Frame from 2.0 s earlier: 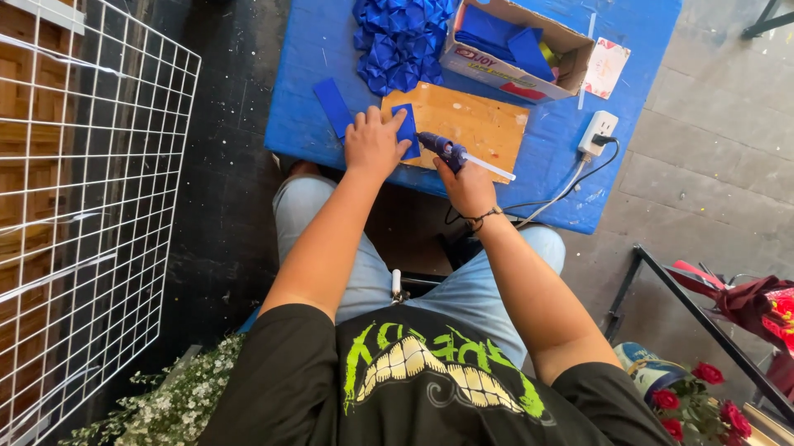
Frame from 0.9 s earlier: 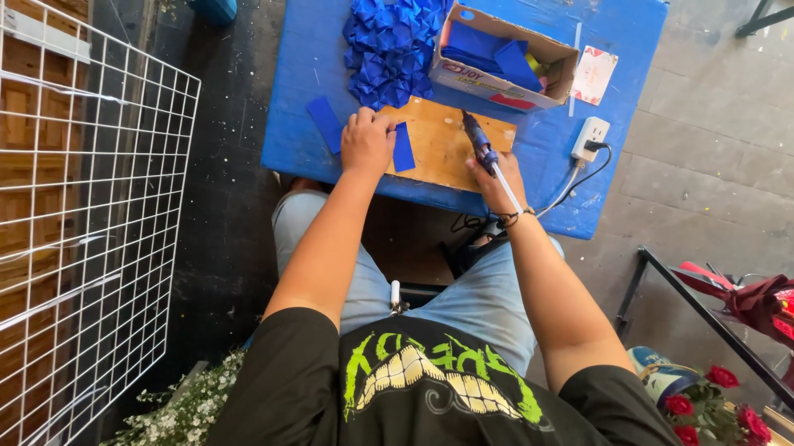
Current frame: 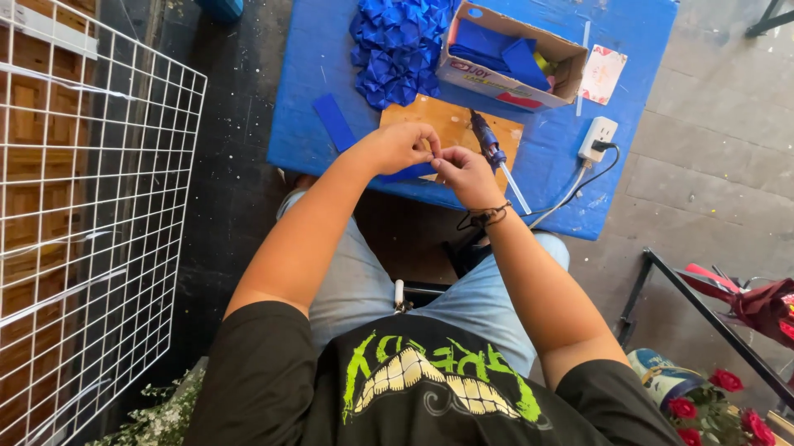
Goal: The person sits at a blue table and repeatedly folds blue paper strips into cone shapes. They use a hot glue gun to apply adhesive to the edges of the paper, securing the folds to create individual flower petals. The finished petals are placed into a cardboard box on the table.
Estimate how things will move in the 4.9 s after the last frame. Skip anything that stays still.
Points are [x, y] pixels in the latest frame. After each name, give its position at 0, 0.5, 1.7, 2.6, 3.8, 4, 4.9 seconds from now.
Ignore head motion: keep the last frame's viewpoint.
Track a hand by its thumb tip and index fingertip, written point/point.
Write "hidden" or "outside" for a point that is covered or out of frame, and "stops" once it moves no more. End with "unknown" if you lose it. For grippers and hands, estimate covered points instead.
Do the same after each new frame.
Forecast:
blue paper strip: [412, 171] [418, 160] [419, 165] [429, 158] [442, 186] [446, 189] [452, 205]
left hand: [432, 159]/[435, 155] [410, 147]/[419, 153] [415, 154]/[422, 156] [424, 149]/[428, 149] [439, 198]/[429, 152] [443, 204]/[435, 157] [454, 224]/[444, 168]
right hand: [434, 162]/[432, 160] [438, 152]/[434, 150] [430, 167]/[429, 164] [437, 174]/[433, 160] [459, 215]/[463, 211] [464, 213]/[475, 202] [470, 222]/[468, 229]

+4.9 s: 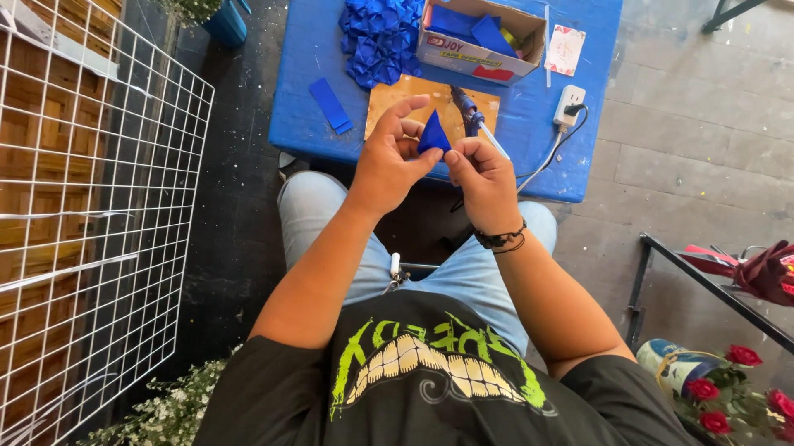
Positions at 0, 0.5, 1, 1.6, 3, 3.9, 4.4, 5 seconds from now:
blue paper strip: [433, 135] [433, 131] [442, 127] [451, 126] [454, 138] [447, 136] [449, 139] [456, 143]
left hand: [437, 154]/[422, 99] [436, 151]/[423, 86] [444, 152]/[433, 84] [448, 150]/[449, 84] [460, 160]/[457, 160] [452, 155]/[453, 153] [449, 153]/[453, 149] [450, 160]/[449, 162]
right hand: [450, 150]/[450, 159] [468, 153]/[467, 144] [461, 151]/[458, 147] [459, 148]/[466, 149] [470, 122]/[476, 120] [475, 133]/[463, 140] [495, 119]/[485, 102] [463, 148]/[466, 155]

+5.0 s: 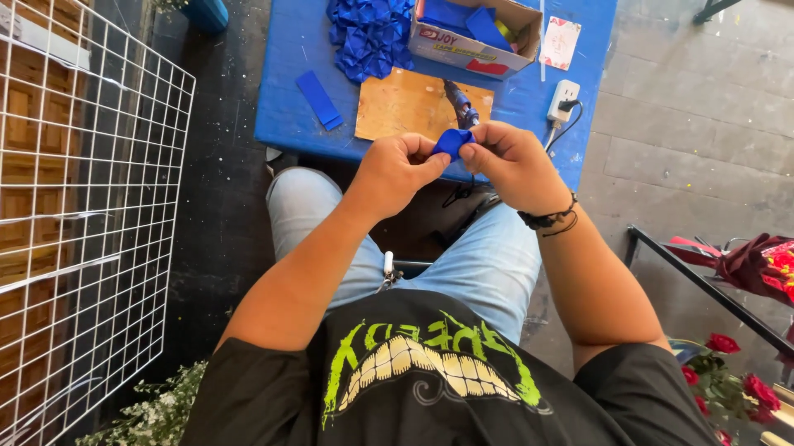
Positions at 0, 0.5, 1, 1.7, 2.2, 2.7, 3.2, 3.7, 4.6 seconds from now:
blue paper strip: [452, 142] [464, 137] [463, 146] [471, 147] [466, 146] [462, 150] [453, 140] [403, 141] hidden
left hand: [445, 161]/[444, 162] [454, 152]/[452, 153] [448, 161]/[445, 164] [460, 146]/[454, 148] [456, 140]/[450, 145] [454, 140]/[450, 145] [437, 147]/[434, 157] [391, 133]/[390, 140] [337, 110]/[336, 102]
right hand: [459, 148]/[462, 156] [462, 143]/[469, 156] [467, 143]/[477, 152] [460, 154]/[472, 165] [455, 153]/[462, 165] [469, 147]/[471, 165] [476, 125]/[463, 133] [412, 139]/[414, 138] [396, 115]/[400, 114]

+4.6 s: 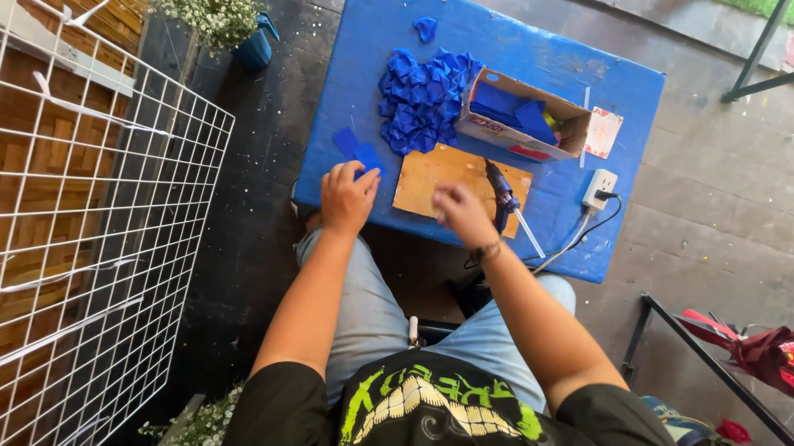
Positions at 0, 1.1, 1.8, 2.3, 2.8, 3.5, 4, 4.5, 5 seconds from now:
purple hot glue gun: [501, 190] [486, 189] [462, 189] [462, 193] [463, 203] [491, 212] [505, 192] [527, 188] [526, 186]
blue paper strip: [365, 161] [430, 187] [430, 186] [429, 188] [429, 187] [430, 187] [431, 192] [424, 200] [425, 201]
left hand: [376, 179]/[377, 173] [433, 202]/[425, 173] [430, 199]/[426, 171] [430, 198]/[426, 173] [427, 202]/[426, 174] [426, 202]/[427, 172] [419, 176]/[418, 174] [432, 180]/[433, 176] [434, 183]/[435, 179]
right hand: [435, 193]/[437, 189] [477, 203]/[484, 212] [459, 202]/[468, 202] [456, 202]/[468, 203] [457, 210]/[471, 220] [482, 225]/[495, 228] [485, 212]/[513, 189] [504, 255]/[514, 252] [514, 206]/[528, 211]

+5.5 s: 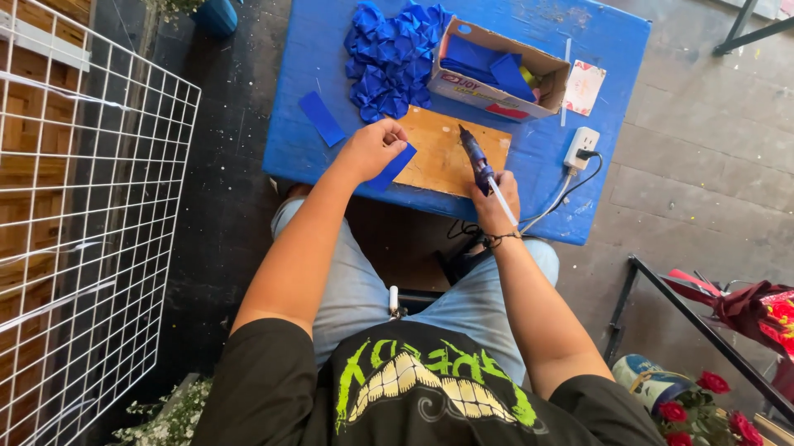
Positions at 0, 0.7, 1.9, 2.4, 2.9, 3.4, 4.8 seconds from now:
blue paper strip: [392, 167] [401, 177] [405, 170] [406, 170] [408, 173] [419, 165] [454, 249]
left hand: [402, 146]/[404, 142] [413, 163]/[428, 146] [403, 157]/[409, 161] [403, 158]/[407, 160] [405, 157]/[412, 165] [413, 156]/[418, 157] [452, 260]/[443, 210]
right hand: [473, 186]/[494, 183] [435, 184]/[439, 175] [422, 171]/[420, 168] [421, 174]/[420, 174] [424, 176]/[422, 174] [434, 179]/[428, 162] [473, 270]/[478, 271]

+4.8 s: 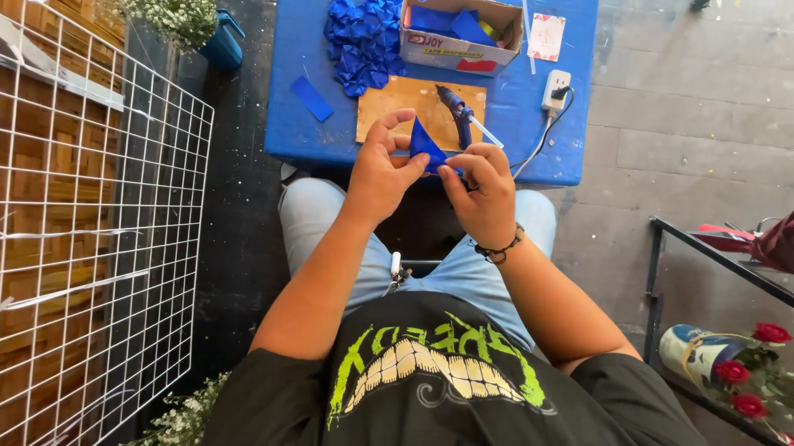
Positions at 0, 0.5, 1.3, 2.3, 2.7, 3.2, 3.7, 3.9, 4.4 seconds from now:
blue paper strip: [426, 146] [425, 148] [425, 146] [430, 132] [439, 128] [441, 133] [438, 136] stops
left hand: [427, 160]/[411, 114] [425, 165]/[413, 116] [427, 163]/[412, 107] [435, 154]/[410, 93] [434, 152]/[408, 91] [429, 155]/[407, 86] [429, 151]/[411, 81] [431, 155]/[419, 91] [440, 161]/[432, 111]
right hand: [446, 162]/[450, 161] [444, 163]/[449, 156] [443, 165]/[444, 168] [453, 166]/[444, 164] [446, 157]/[455, 157] [438, 153]/[451, 146] [437, 168]/[451, 147] [461, 129]/[458, 120] [459, 123]/[463, 118]

